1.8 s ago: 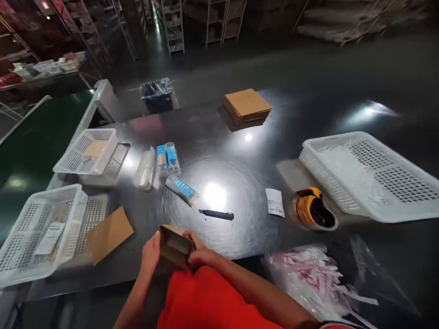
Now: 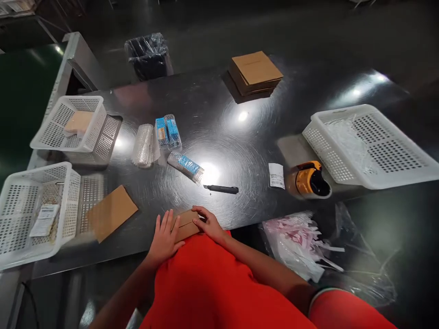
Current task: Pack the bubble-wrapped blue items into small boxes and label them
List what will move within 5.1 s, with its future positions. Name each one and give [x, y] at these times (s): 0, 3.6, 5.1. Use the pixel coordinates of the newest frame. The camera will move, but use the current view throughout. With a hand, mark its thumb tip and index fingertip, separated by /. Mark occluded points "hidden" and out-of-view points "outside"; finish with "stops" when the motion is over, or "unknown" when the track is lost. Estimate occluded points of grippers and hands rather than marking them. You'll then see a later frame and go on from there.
small brown cardboard box: [186, 225] [170, 230] [184, 225]
yellow tape dispenser: [310, 180] [195, 226] [194, 224]
left hand: [184, 238]/[181, 218] [145, 230]/[149, 235] [174, 232]/[174, 224]
right hand: [193, 220]/[192, 211] [199, 223]/[216, 225] [194, 220]/[213, 220]

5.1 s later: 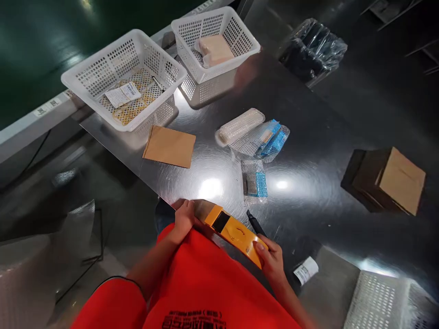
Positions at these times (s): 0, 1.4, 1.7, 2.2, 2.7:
small brown cardboard box: [202, 212] [214, 213] [215, 213] [216, 212] [219, 215]
yellow tape dispenser: [235, 233] [249, 245] [267, 254] [268, 254] [258, 249]
left hand: [193, 209]/[194, 202] [195, 216]/[211, 197] [202, 220]/[214, 200] stops
right hand: [255, 239]/[261, 253] [260, 248]/[262, 257] [281, 261]/[283, 272] [283, 260]/[287, 269] [265, 250]/[271, 261]

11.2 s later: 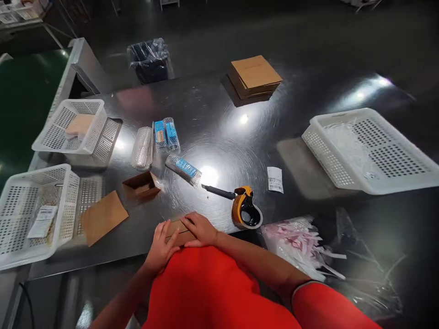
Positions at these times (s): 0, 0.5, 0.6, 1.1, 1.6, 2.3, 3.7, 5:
small brown cardboard box: [178, 233] [182, 231] [181, 232] [181, 231] [176, 230] [166, 228] [174, 231] [176, 229]
yellow tape dispenser: [245, 208] [245, 208] [245, 208] [271, 208] [150, 239] [134, 252] [140, 248] [199, 230]
right hand: [184, 246]/[179, 219] [194, 227]/[194, 211] [214, 214]/[221, 204] [257, 217]/[256, 217] [189, 229]/[201, 233] [186, 230]/[205, 230] [179, 226]/[201, 228] [217, 220]/[233, 221]

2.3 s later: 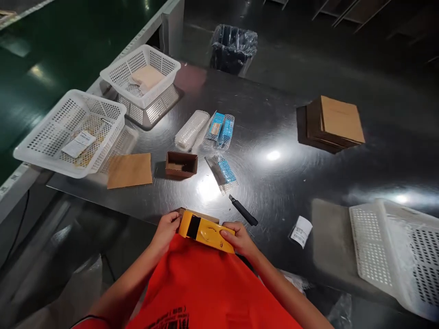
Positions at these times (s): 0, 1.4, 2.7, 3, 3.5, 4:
small brown cardboard box: [194, 216] [184, 218] [190, 219] [175, 213] [174, 211] [183, 215]
yellow tape dispenser: [207, 233] [166, 223] [280, 251] [266, 243] [277, 244] [272, 242]
left hand: [187, 215]/[186, 221] [177, 224]/[179, 211] [181, 228]/[184, 204] [183, 229]/[193, 204] [185, 228]/[189, 206] [202, 233]/[205, 212]
right hand: [219, 230]/[230, 239] [214, 223]/[228, 236] [244, 237]/[253, 245] [223, 228]/[230, 235] [226, 229]/[234, 237] [226, 213]/[230, 221]

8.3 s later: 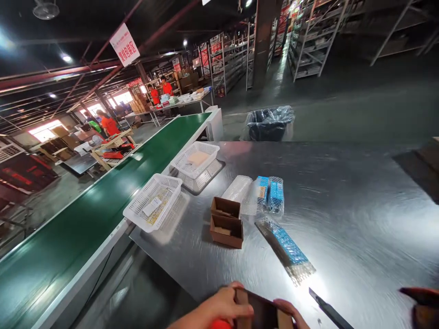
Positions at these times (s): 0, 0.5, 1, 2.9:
small brown cardboard box: [262, 312] [259, 311] outside [256, 308]
yellow tape dispenser: [424, 302] [424, 302] [424, 302] [271, 294]
left hand: [254, 316]/[245, 291] outside/[253, 320] [252, 325]/[251, 302] outside/[258, 321]

